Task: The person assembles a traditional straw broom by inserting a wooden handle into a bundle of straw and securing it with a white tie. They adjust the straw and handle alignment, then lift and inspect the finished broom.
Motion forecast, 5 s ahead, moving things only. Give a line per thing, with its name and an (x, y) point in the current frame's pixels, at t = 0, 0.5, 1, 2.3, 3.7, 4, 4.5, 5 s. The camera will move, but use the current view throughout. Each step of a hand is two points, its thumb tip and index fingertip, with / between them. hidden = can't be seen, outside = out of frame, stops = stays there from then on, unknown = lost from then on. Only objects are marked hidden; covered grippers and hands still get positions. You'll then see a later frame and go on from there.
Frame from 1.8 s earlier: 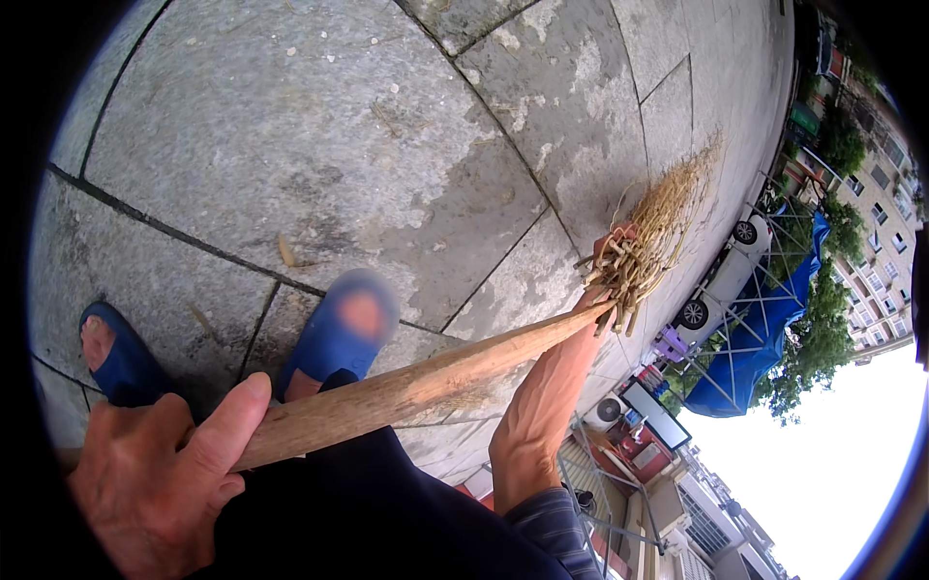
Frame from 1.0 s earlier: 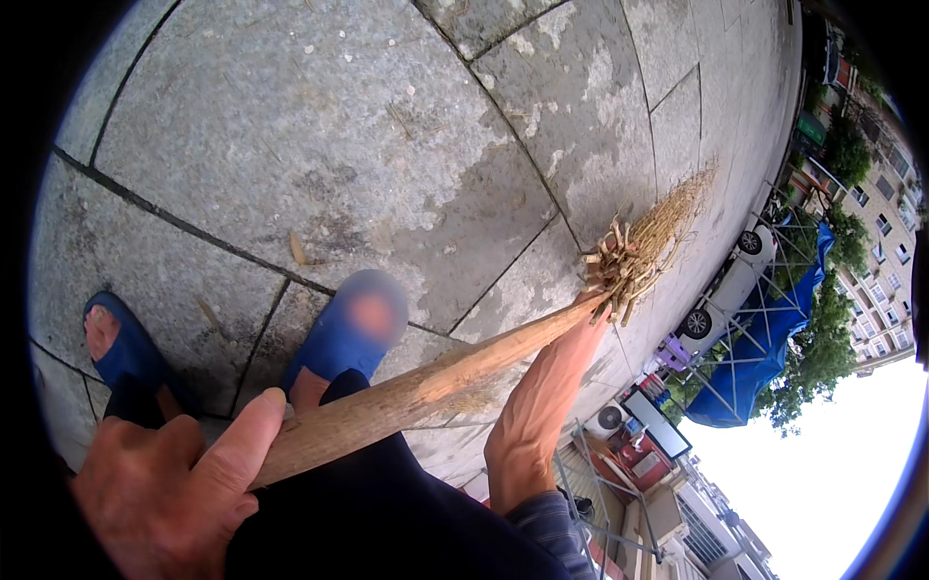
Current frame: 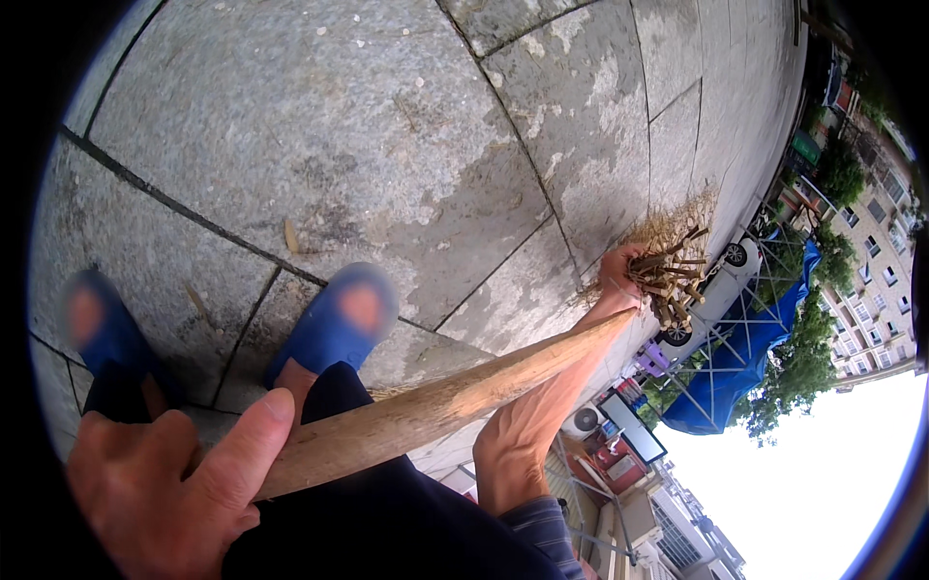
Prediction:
wooden broom handle: (421, 415) (430, 420) (472, 423) (413, 361) (404, 338) (399, 309) (366, 319) (327, 314)
straw bundle with white tie: (668, 261) (666, 264) (681, 286) (661, 239) (656, 215) (625, 198) (624, 204) (618, 192)
left hand: (243, 520)/(260, 406) (262, 511)/(294, 397) (323, 516)/(382, 402) (288, 464)/(330, 336) (288, 430)/(322, 329) (295, 425)/(303, 313) (298, 446)/(259, 340) (245, 415)/(252, 321)
right hand: (652, 266)/(654, 260) (655, 273)/(653, 267) (662, 281)/(664, 267) (659, 271)/(659, 248) (680, 225)/(662, 198) (663, 219)/(645, 196) (671, 217)/(642, 194) (663, 213)/(638, 187)

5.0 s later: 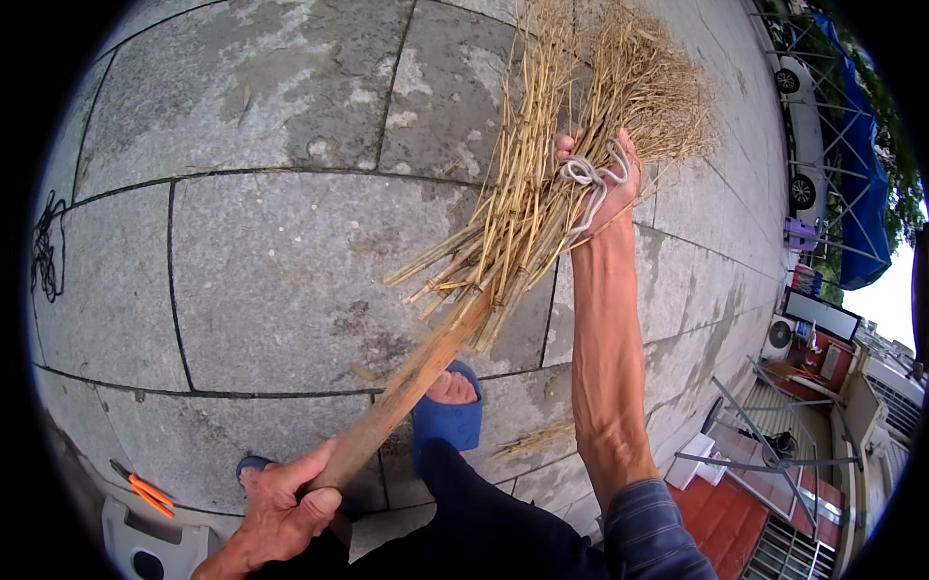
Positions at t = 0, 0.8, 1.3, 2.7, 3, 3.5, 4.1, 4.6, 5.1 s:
wooden broom handle: (380, 418) (375, 435) (367, 447) (326, 434) (339, 439) (344, 456) (342, 458) (378, 387) (373, 401)
straw bundle with white tie: (573, 152) (558, 191) (543, 210) (487, 155) (503, 164) (533, 178) (529, 196) (657, 197) (643, 208)
left hand: (338, 495)/(340, 441) (345, 495)/(347, 449) (338, 502)/(345, 461) (300, 470)/(336, 446) (321, 480)/(344, 461) (326, 491)/(346, 485) (319, 488)/(332, 508) (246, 476)/(242, 454) (229, 472)/(225, 463)
right hand: (630, 129)/(583, 132) (623, 161)/(575, 160) (607, 185)/(553, 183) (583, 94)/(545, 88) (577, 109)/(537, 98) (583, 111)/(549, 112) (579, 120)/(554, 123) (690, 157)/(671, 158) (679, 182)/(663, 180)

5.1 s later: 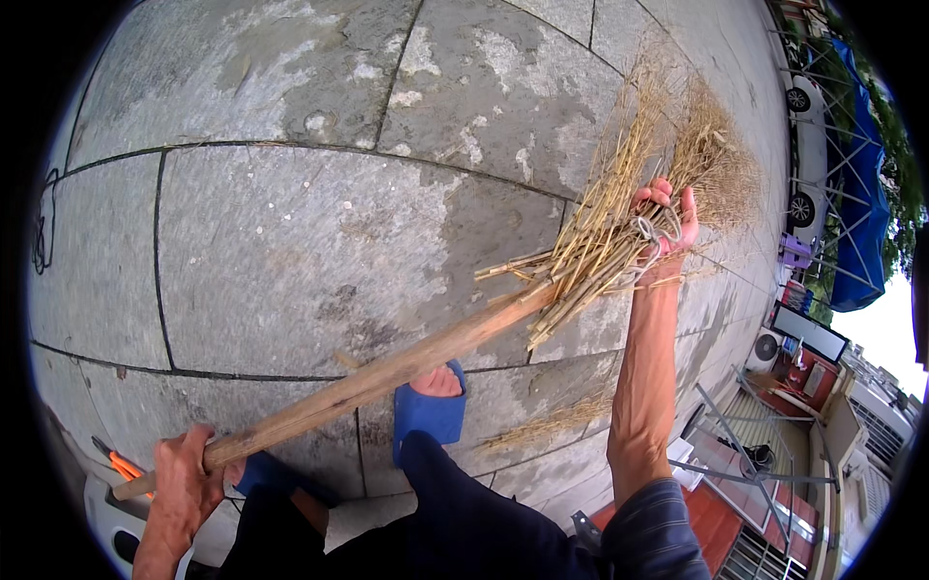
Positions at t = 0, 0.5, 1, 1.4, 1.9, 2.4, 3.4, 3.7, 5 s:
wooden broom handle: (356, 389) (342, 372) (372, 421) (381, 432) (333, 394) (338, 405) (370, 199) (568, 59) (891, 237)
straw bundle with white tie: (646, 210) (646, 222) (660, 239) (657, 246) (618, 240) (640, 248) (832, 132) hidden hidden
left hand: (207, 457)/(203, 447) (148, 431)/(146, 444) (198, 491)/(197, 494) (209, 522)/(206, 520) (168, 459)/(163, 466) (184, 478)/(180, 477) (149, 337)/(123, 344) (155, 326)/(98, 335) outside
right hand: (685, 188)/(669, 184) (685, 203)/(667, 202) (705, 220)/(687, 225) (694, 228)/(676, 228) (670, 232)/(654, 221) (699, 236)/(683, 230) (894, 211)/(863, 142) unknown

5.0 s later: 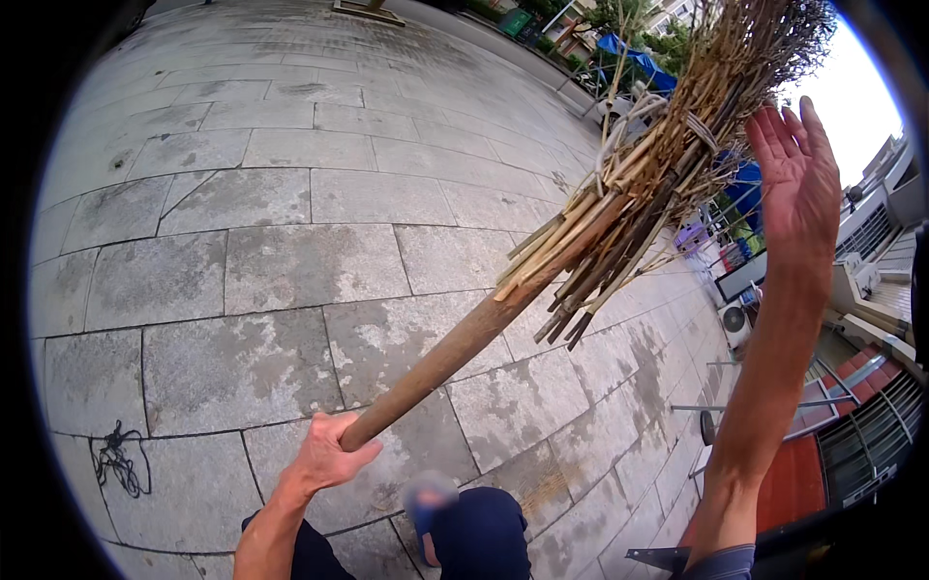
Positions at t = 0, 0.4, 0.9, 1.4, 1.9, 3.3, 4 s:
wooden broom handle: (428, 374) (398, 407) (332, 454) hidden (731, 496) hidden hidden
straw bundle with white tie: (690, 138) (722, 66) outside outside (719, 36) (709, 135) (659, 106)
left hand: (377, 449)/(356, 444) (357, 465)/(347, 463) outside unknown
right hand: (799, 107)/(789, 105) (809, 25)/outside unknown

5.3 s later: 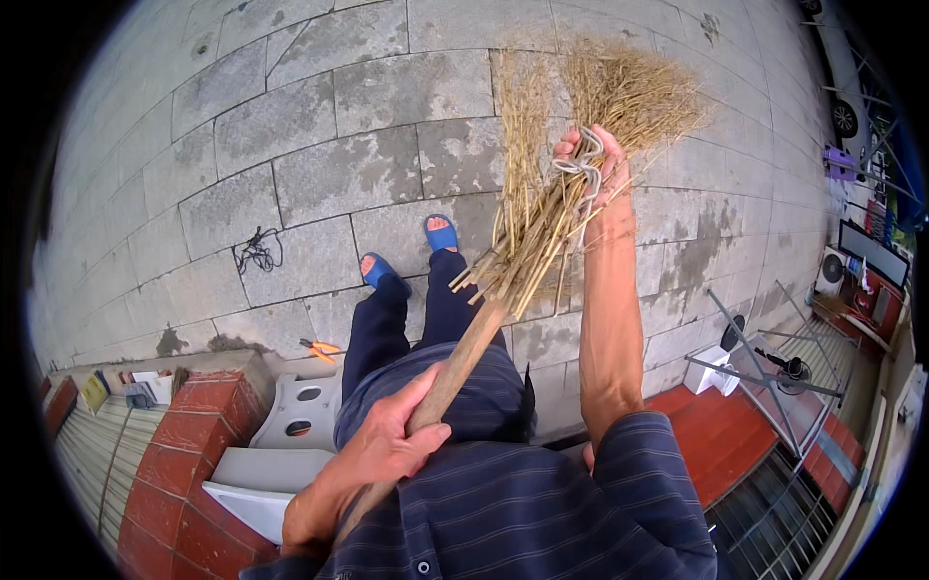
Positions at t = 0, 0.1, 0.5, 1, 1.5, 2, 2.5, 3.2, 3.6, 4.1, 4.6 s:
straw bundle with white tie: (573, 159) (573, 161) (583, 171) (568, 181) (555, 185) (547, 174) (567, 170) (567, 178) (539, 188) (535, 190) (541, 203)
left hand: (439, 432)/(443, 363) (442, 434)/(447, 365) (445, 438)/(448, 369) (440, 441)/(440, 372) (433, 438)/(433, 368) (430, 442)/(440, 372) (425, 439)/(441, 372) (438, 451)/(451, 383) (439, 439)/(452, 375) (441, 431)/(449, 369) (446, 432)/(461, 370)
right hand: (599, 125)/(577, 129) (601, 130)/(580, 136) (609, 145)/(588, 144) (599, 153)/(578, 152) (589, 162)/(571, 164) (571, 142)/(545, 146) (589, 130)/(568, 137) (592, 140)/(567, 142) (568, 148)/(543, 154) (562, 152)/(539, 156) (572, 160)/(546, 164)

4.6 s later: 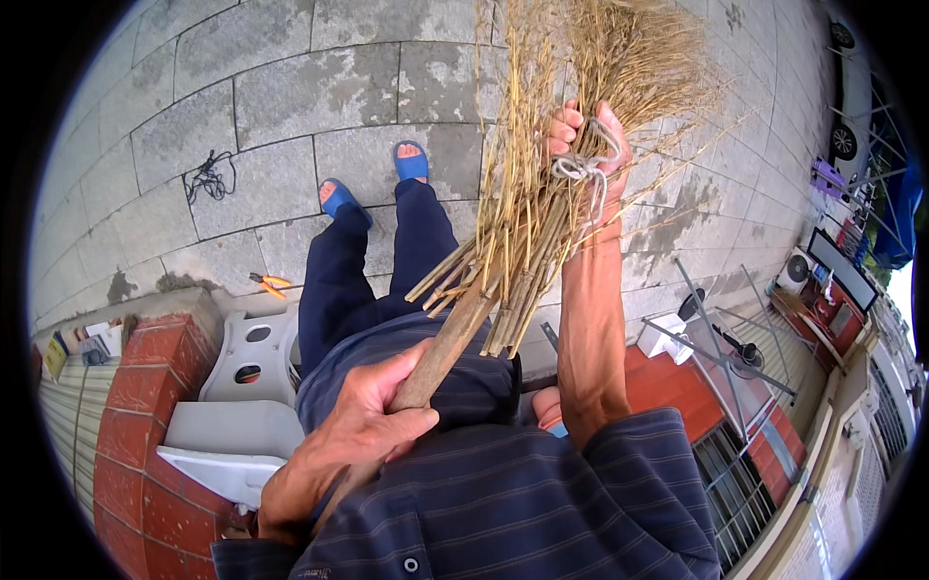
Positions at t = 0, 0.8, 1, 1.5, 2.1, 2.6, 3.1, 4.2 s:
wooden broom handle: (424, 377) (362, 308) (373, 304) (401, 325) (384, 300) (375, 295) (359, 297) (370, 282)
straw bundle with white tie: (563, 145) (529, 15) (551, 20) (588, 52) (570, 47) (560, 33) (503, 32) (494, 17)
left hand: (429, 418)/(447, 340) (387, 349)/(399, 254) (397, 346)/(405, 246) (426, 351)/(434, 263) (404, 330)/(406, 253) (397, 322)/(389, 248) (446, 211)/(409, 154) (410, 161)/(440, 140)
right hand: (609, 105)/(579, 103) (570, 199)/(480, 166) (570, 195)/(453, 124) (529, 164)/(451, 121) (498, 145)/(440, 127) (474, 164)/(442, 127) (359, 188)/(376, 147) (412, 219)/(473, 152)

